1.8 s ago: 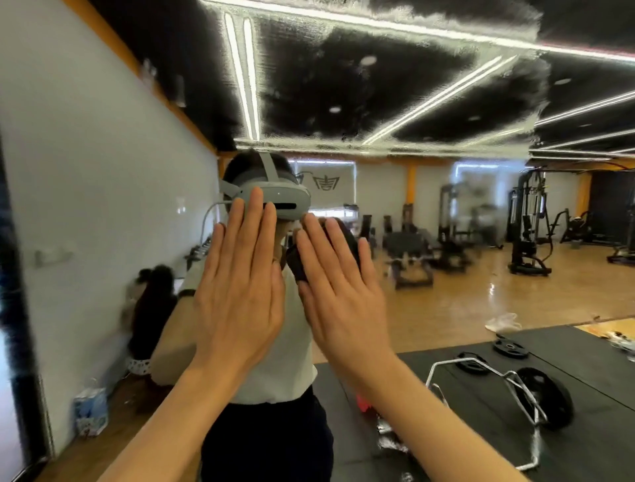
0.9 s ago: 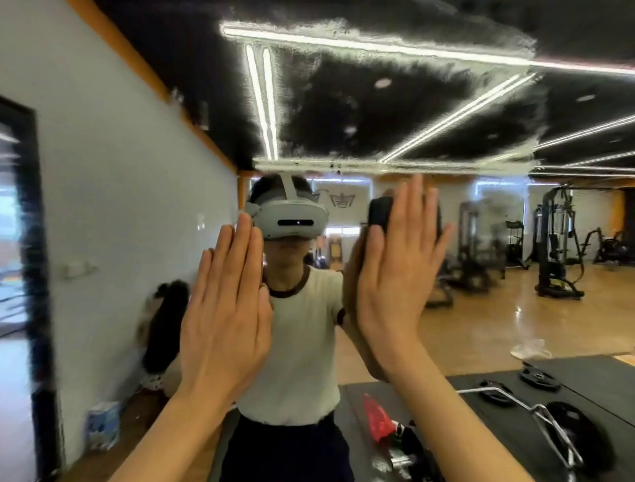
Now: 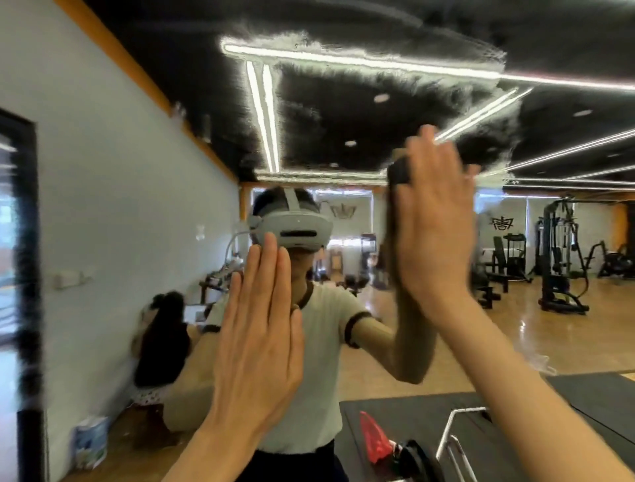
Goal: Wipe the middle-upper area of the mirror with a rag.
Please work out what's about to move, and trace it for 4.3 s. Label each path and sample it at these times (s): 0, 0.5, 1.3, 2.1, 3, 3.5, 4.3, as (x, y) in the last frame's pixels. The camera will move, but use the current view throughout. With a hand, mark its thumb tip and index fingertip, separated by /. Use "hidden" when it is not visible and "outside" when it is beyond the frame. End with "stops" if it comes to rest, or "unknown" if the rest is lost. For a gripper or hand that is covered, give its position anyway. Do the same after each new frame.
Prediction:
dark gray folded rag: (409, 179) (364, 230) (503, 290) (386, 285) (503, 419) (500, 386) (476, 302)
left hand: (292, 301)/(274, 243) (293, 300)/(275, 243) (293, 304)/(275, 242) (332, 338)/(319, 281) (334, 343)/(319, 286) (333, 344)/(317, 288) (301, 431)/(280, 376)
right hand: (410, 187)/(422, 138) (359, 252)/(367, 197) (505, 288)/(546, 261) (374, 303)/(373, 257) (496, 430)/(506, 384) (492, 392)/(493, 349) (479, 305)/(487, 262)

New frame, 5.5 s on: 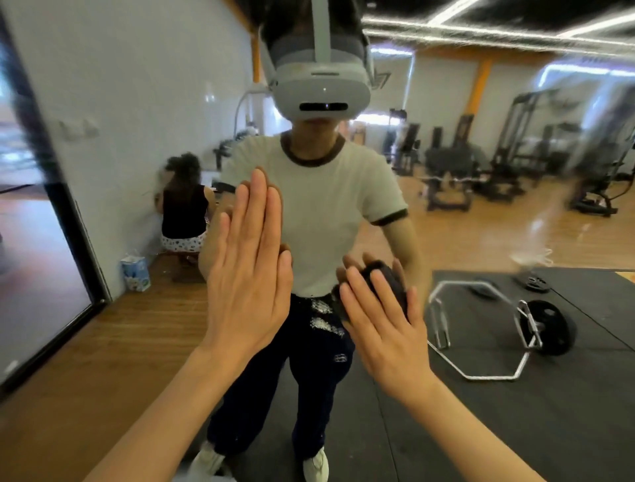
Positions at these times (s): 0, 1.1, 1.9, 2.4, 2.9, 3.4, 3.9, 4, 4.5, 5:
dark gray folded rag: (370, 290) (310, 233) (208, 197) (189, 225) (165, 242) (128, 246) (74, 242) (131, 240) (114, 197) (5, 221)
left hand: (281, 243)/(260, 182) (215, 238)/(181, 175) (105, 236)/(56, 176) (103, 234)/(53, 174) (95, 236)/(30, 172) (12, 239)/outside (17, 238)/outside (19, 239)/outside outside outside
right hand: (348, 303)/(346, 272) (288, 249)/(281, 202) (199, 207)/(195, 159) (191, 238)/(178, 187) (163, 251)/(152, 201) (124, 265)/(98, 223) (72, 264)/(35, 213) (127, 264)/(112, 216) (117, 215)/(108, 168) (20, 243)/outside

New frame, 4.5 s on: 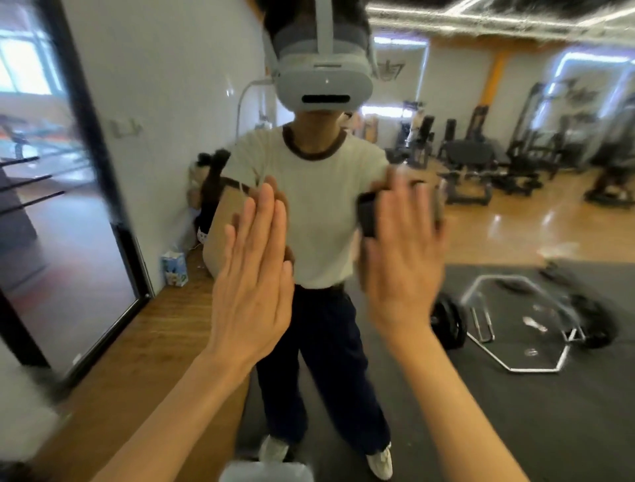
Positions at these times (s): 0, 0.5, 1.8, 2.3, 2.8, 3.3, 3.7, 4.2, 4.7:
dark gray folded rag: (395, 211) (294, 232) (278, 270) (269, 311) (315, 302) (346, 300) (363, 324) (391, 318) (429, 279)
left hand: (282, 253)/(267, 194) (193, 251)/(159, 197) (194, 279)/(162, 233) (191, 277)/(166, 232) (263, 307)/(252, 262) (267, 303)/(254, 263) (316, 310)/(312, 265) (327, 299)/(312, 260) (347, 308)/(343, 267)
right hand: (381, 226)/(410, 185) (290, 251)/(294, 208) (272, 282)/(251, 251) (265, 328)/(239, 304) (309, 319)/(296, 291) (333, 316)/(328, 285) (343, 337)/(343, 313) (373, 332)/(376, 298) (406, 288)/(434, 250)

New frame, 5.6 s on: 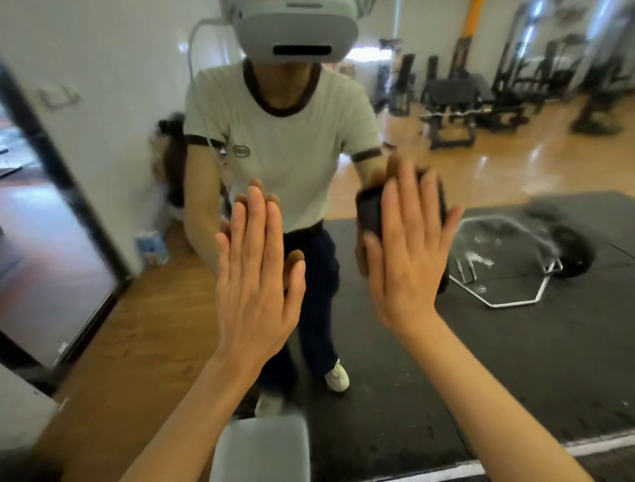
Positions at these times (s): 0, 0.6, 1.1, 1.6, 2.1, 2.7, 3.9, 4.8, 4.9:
dark gray folded rag: (401, 211) (443, 223) (521, 236) (528, 249) (501, 240) (441, 288) (498, 272) (522, 225) (545, 195)
left hand: (294, 254)/(262, 203) (351, 244)/(340, 190) (350, 244)/(343, 193) (353, 241)/(346, 191) (383, 262)/(394, 209) (385, 258)/(385, 209) stops
right hand: (377, 223)/(404, 169) (416, 238)/(455, 195) (504, 236)/(538, 196) (520, 245)/(545, 214) (479, 251)/(508, 210) (420, 298)/(435, 269) (476, 277)/(487, 255) (501, 226)/(508, 194) (533, 199)/(549, 159)

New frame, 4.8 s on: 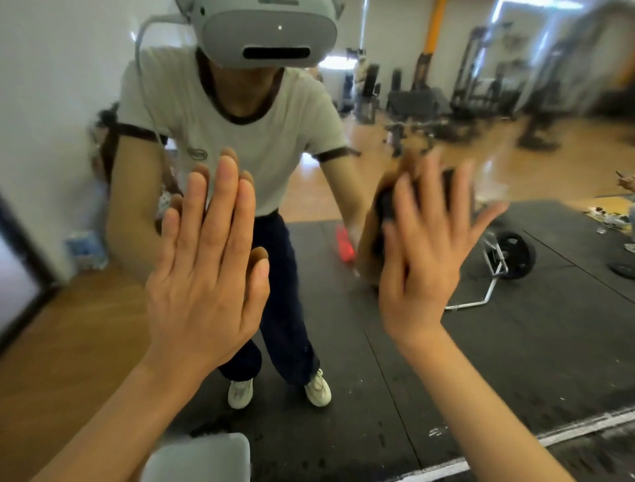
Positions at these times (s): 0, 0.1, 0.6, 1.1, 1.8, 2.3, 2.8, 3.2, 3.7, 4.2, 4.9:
dark gray folded rag: (423, 205) (444, 165) (378, 277) (308, 230) (459, 179) (482, 224) (540, 224) (517, 190) (586, 129) (569, 179) outside
left hand: (255, 241)/(230, 170) (255, 242)/(229, 171) (256, 244)/(231, 170) (258, 246)/(233, 170) (264, 254)/(246, 169) (446, 227)/(438, 153) (423, 223)/(442, 147) (485, 212)/(529, 132) (482, 207)/(511, 132) (487, 206)/(503, 135) (499, 247)/(530, 182)
right hand: (400, 206)/(406, 167) (427, 169)/(448, 122) (357, 272)/(401, 232) (284, 256)/(289, 203) (430, 200)/(440, 142) (456, 253)/(461, 214) (505, 251)/(529, 211) (475, 225)/(512, 170) (542, 157)/(605, 90) (526, 208)/(576, 151) (621, 220)/outside

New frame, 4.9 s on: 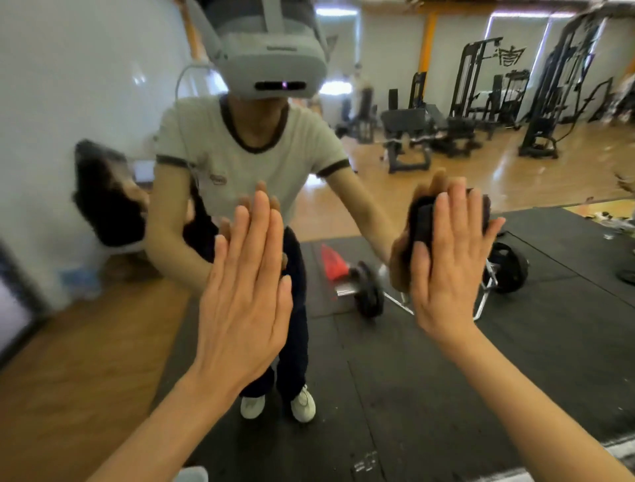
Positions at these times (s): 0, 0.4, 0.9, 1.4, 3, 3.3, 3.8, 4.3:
dark gray folded rag: (446, 225) (417, 290) (401, 313) (370, 311) (469, 155) (161, 124) (196, 101) (348, 145)
left hand: (281, 267)/(265, 201) (293, 279)/(273, 226) (244, 310)/(228, 261) (238, 310)/(217, 260) (164, 291)/(128, 233) (159, 281)/(108, 224) (159, 281)/(117, 222) (109, 332)/(63, 278)
right hand: (425, 232)/(445, 188) (402, 308)/(391, 285) (391, 328)/(377, 309) (356, 322)/(348, 298) (464, 153)/(521, 92) (143, 162)/(120, 79) (167, 120)/(174, 20) (354, 135)/(410, 70)

